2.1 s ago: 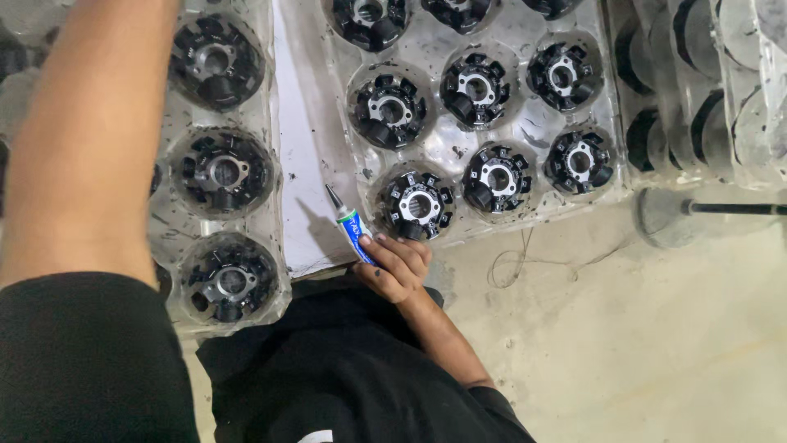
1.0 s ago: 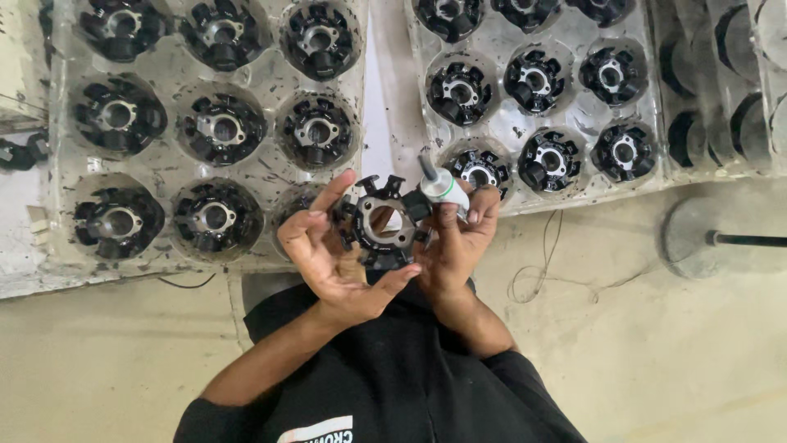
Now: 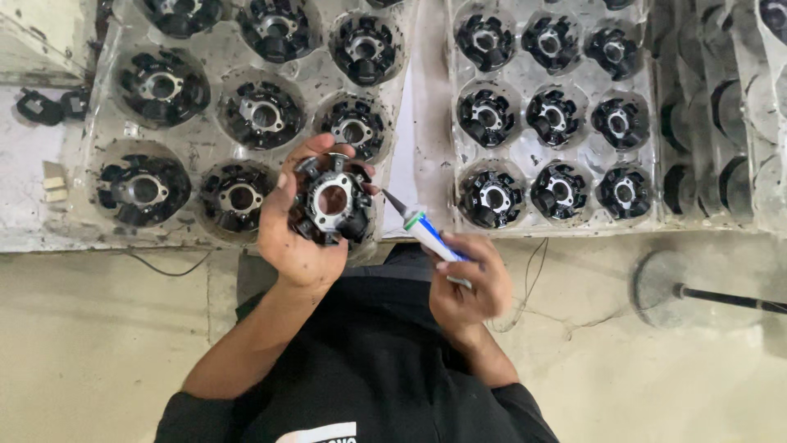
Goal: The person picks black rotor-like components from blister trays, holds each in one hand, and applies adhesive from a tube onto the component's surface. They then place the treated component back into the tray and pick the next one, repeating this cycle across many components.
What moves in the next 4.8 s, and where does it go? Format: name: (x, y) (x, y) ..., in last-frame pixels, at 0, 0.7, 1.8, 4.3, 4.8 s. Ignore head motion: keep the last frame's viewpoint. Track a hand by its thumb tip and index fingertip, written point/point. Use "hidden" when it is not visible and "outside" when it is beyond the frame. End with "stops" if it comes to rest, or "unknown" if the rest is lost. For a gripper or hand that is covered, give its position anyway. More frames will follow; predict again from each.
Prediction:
blue and white adhesive tube: (428, 235) (420, 277) (437, 272) (465, 224) (527, 257)
black rotor with silver hub: (332, 199) (358, 224) (360, 218) hidden hidden
left hand: (282, 179)/(326, 145) (353, 234)/(375, 195) (311, 201)/(350, 173) unknown
right hand: (431, 246)/(449, 266) (437, 283)/(450, 308) (444, 275)/(464, 312) (462, 240)/(465, 254) (524, 267)/(539, 291)

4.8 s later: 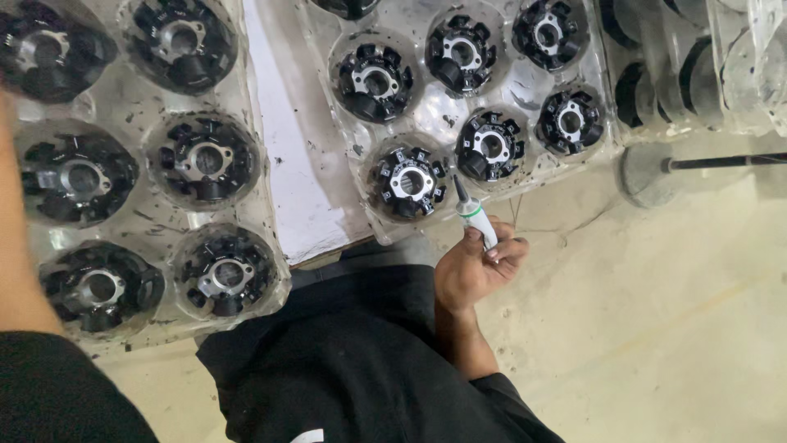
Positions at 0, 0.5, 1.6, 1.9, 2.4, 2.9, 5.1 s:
blue and white adhesive tube: (475, 218) (423, 222) (390, 296) (357, 322) (347, 327) (343, 323) (311, 219)
black rotor with silver hub: hidden hidden (219, 291) (212, 343) (222, 333) (212, 310) hidden
right hand: (472, 230)/(495, 252) (423, 227)/(429, 251) (396, 303)/(438, 314) (368, 325)/(401, 359) (373, 337)/(384, 362) (366, 324)/(380, 354) (315, 227)/(333, 245)

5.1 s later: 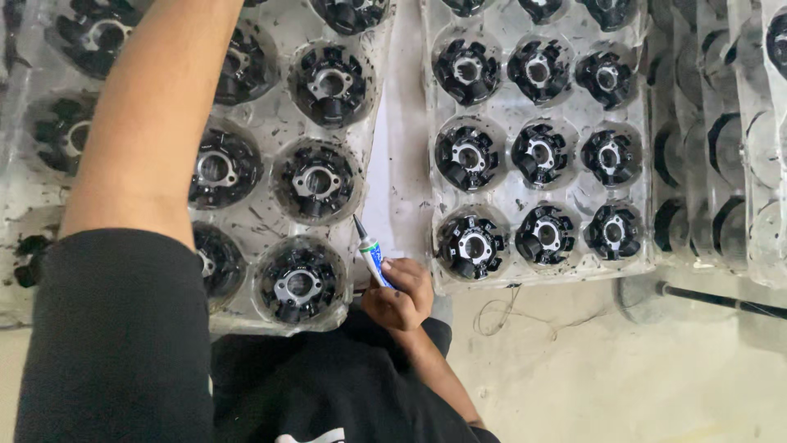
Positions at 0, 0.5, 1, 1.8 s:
blue and white adhesive tube: (374, 260) (372, 264) (372, 253) (382, 287)
right hand: (375, 268)/(386, 289) (363, 280)/(376, 292) (370, 269)/(377, 282) (382, 301)/(409, 320)

